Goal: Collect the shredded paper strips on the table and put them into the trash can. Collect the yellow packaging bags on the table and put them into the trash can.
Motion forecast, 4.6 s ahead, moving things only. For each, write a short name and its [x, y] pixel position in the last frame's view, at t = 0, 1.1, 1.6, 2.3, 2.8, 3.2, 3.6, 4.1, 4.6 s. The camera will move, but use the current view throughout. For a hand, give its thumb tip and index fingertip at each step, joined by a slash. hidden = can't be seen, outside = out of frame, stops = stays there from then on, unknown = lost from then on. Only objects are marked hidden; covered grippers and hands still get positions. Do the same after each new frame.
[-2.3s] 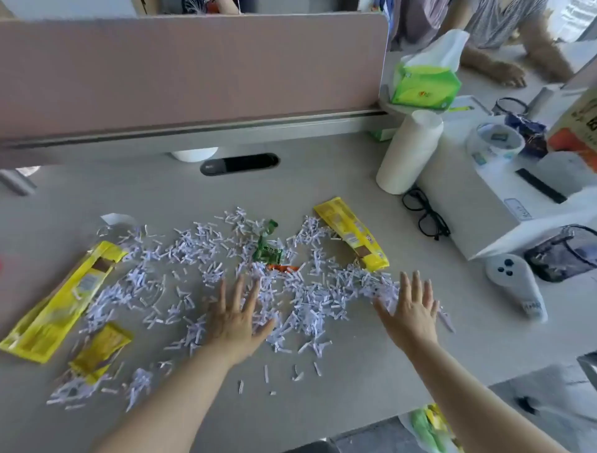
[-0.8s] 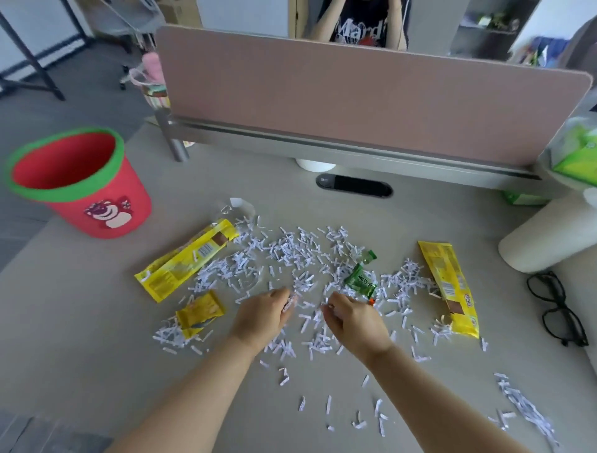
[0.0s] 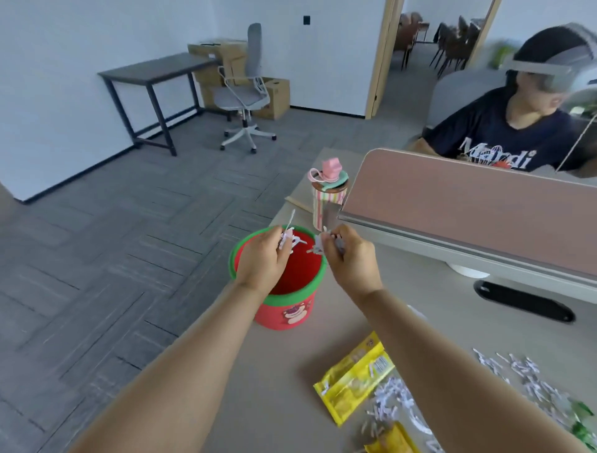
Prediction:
white shredded paper strips: [300, 243] [514, 404] stops
long yellow packaging bag: [356, 375] [356, 375] [356, 375] [356, 375] [356, 375] [360, 378] [373, 398] [403, 419] [424, 395]
small yellow packaging bag: [392, 442] [392, 442] [392, 442] [392, 442] [392, 442] [392, 442] [392, 442] outside [438, 432]
clear plastic strip: [416, 320] [416, 320] [416, 320] [416, 320] [416, 320] [416, 320] [463, 381] [491, 403] [469, 425]
left hand: [290, 231]/[280, 247] [245, 263]/[252, 250] [260, 297]/[265, 292] [295, 344]/[298, 341] [343, 374]/[336, 349] [343, 373]/[334, 348] [356, 384]/[344, 364] outside/[412, 426] outside/[435, 378]
right hand: [326, 235]/[333, 245] [272, 263]/[270, 259] [286, 262]/[267, 244] [332, 266]/[324, 259] [357, 297]/[354, 275] [368, 324]/[361, 309] [394, 376]/[389, 364] outside/[511, 420] outside/[469, 376]

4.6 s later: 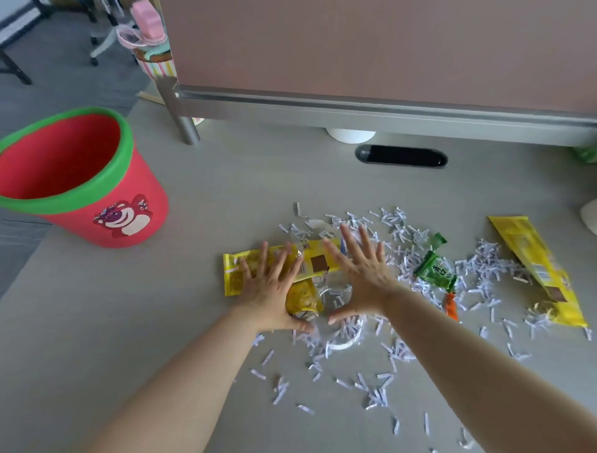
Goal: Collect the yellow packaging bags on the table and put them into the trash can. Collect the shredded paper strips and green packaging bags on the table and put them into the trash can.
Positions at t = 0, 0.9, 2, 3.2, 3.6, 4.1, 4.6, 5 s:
white shredded paper strips: [392, 271] [392, 271] [392, 271] [392, 271] [392, 271] [392, 271] [337, 299] [327, 303]
long yellow packaging bag: [280, 266] [292, 277] [84, 125] hidden [103, 155] stops
small yellow packaging bag: [302, 296] hidden hidden hidden [81, 193] hidden hidden hidden
clear plastic strip: [326, 280] [333, 288] [98, 119] hidden hidden hidden hidden hidden
left hand: [314, 328]/[297, 248] [281, 289]/[278, 291] [102, 176]/[98, 161] outside [100, 266]/[107, 269] [180, 328]/[173, 296] [311, 398]/[282, 315] [332, 345]/[301, 285]
right hand: [325, 320]/[326, 236] [352, 298]/[360, 297] [113, 115]/[98, 108] [19, 158]/[8, 150] [152, 234]/[147, 232] [206, 304]/[217, 287] [354, 375]/[359, 297] [339, 348]/[345, 279]

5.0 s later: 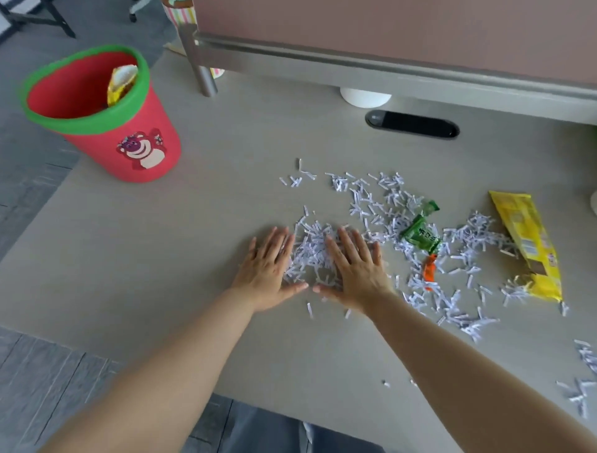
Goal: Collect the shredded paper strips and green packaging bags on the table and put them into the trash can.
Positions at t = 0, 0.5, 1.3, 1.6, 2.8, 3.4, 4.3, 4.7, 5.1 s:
white shredded paper strips: [314, 252] [330, 239] [346, 236] [368, 230] [365, 230] [208, 106] [48, 7] [68, 107] [68, 107]
green snack wrapper: [421, 234] [421, 234] [421, 234] [421, 234] [393, 239] [277, 116] [99, 26] [88, 95] [81, 100]
small orange wrapper: [429, 269] [429, 269] [429, 269] [426, 254] hidden hidden hidden hidden hidden
left hand: [309, 282]/[290, 230] [315, 328]/[308, 257] [321, 289]/[301, 238] [376, 287]/[357, 219] [339, 246]/[337, 235] [191, 112]/[183, 126] [78, 77]/[52, 25] [12, 63]/[22, 60] [9, 84]/[26, 82]
right hand: [314, 285]/[331, 230] [372, 393]/[375, 311] [408, 337]/[448, 278] [390, 295]/[447, 242] [386, 231]/[388, 231] [249, 107]/[255, 103] [70, 20]/[78, 16] [65, 105]/[76, 83] [92, 86]/[61, 75]

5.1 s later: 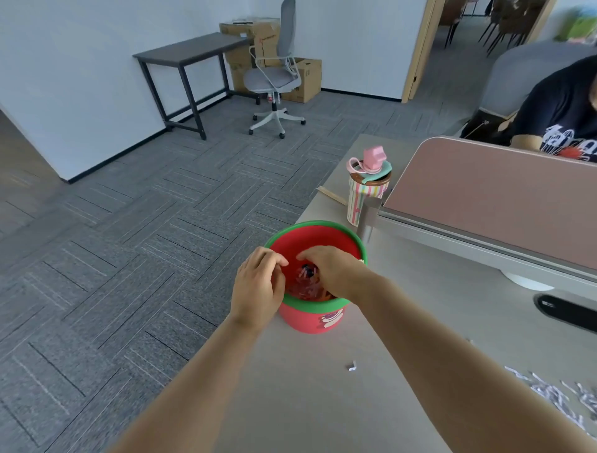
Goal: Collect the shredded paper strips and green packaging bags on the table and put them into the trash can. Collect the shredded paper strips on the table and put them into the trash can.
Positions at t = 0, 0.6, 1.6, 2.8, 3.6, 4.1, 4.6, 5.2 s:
white shredded paper strips: [308, 287] [308, 287] [308, 287] outside outside outside outside outside
left hand: [275, 268]/[284, 264] [292, 320]/[298, 320] [510, 425]/[485, 360] outside outside/[563, 444] outside/[578, 419] outside/[567, 449] outside
right hand: [321, 265]/[295, 249] [333, 262]/[310, 244] outside outside outside outside outside outside

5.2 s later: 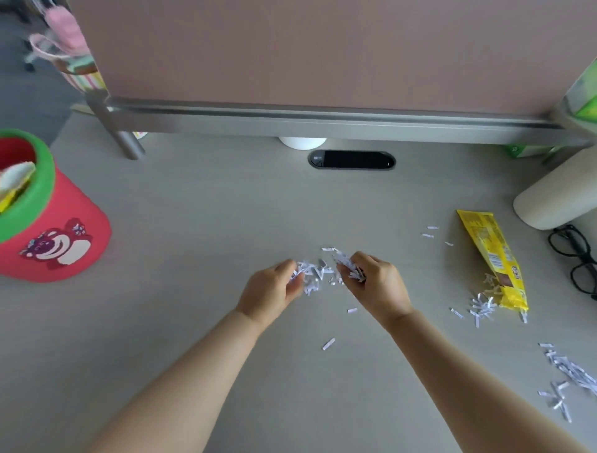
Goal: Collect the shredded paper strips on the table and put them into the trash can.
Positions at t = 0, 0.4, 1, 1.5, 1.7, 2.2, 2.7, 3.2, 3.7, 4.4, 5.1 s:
white shredded paper strips: [325, 271] [190, 185] outside [12, 213] [12, 213] [12, 213] [12, 213] [12, 213] [12, 213] [445, 314] [416, 298]
left hand: [299, 273]/[286, 278] [118, 186]/[115, 204] outside outside outside outside outside [150, 234]/[155, 241] [359, 325]/[328, 280] [434, 321]/[417, 283] [382, 313]/[361, 281]
right hand: [343, 267]/[360, 277] [197, 180]/[229, 193] outside outside outside outside outside [221, 231]/[211, 230] [508, 351]/[541, 329] [518, 347]/[516, 324] [418, 311]/[430, 282]

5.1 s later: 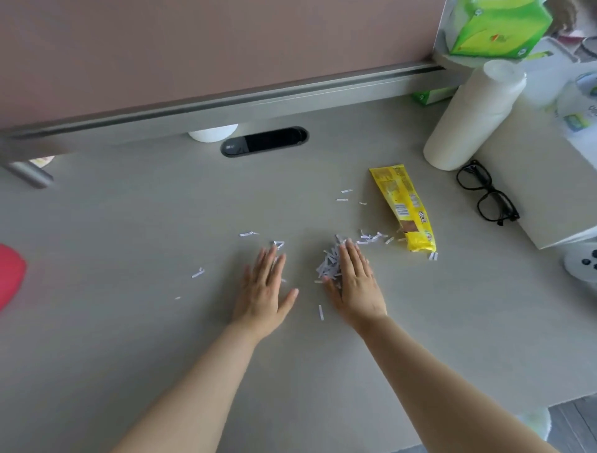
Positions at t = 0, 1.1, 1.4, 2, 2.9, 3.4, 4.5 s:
white shredded paper strips: [333, 262] [341, 261] [339, 259] [338, 249] [326, 250] [318, 251] outside
left hand: [297, 283]/[280, 257] [292, 330]/[275, 264] [308, 292]/[295, 249] [300, 315]/[273, 251] [304, 256]/[293, 257] [278, 246]/[264, 273] outside
right hand: [325, 274]/[343, 243] [344, 334]/[371, 267] [326, 316]/[345, 251] [326, 334]/[334, 255] [326, 246]/[338, 246] [323, 243]/[340, 255] outside

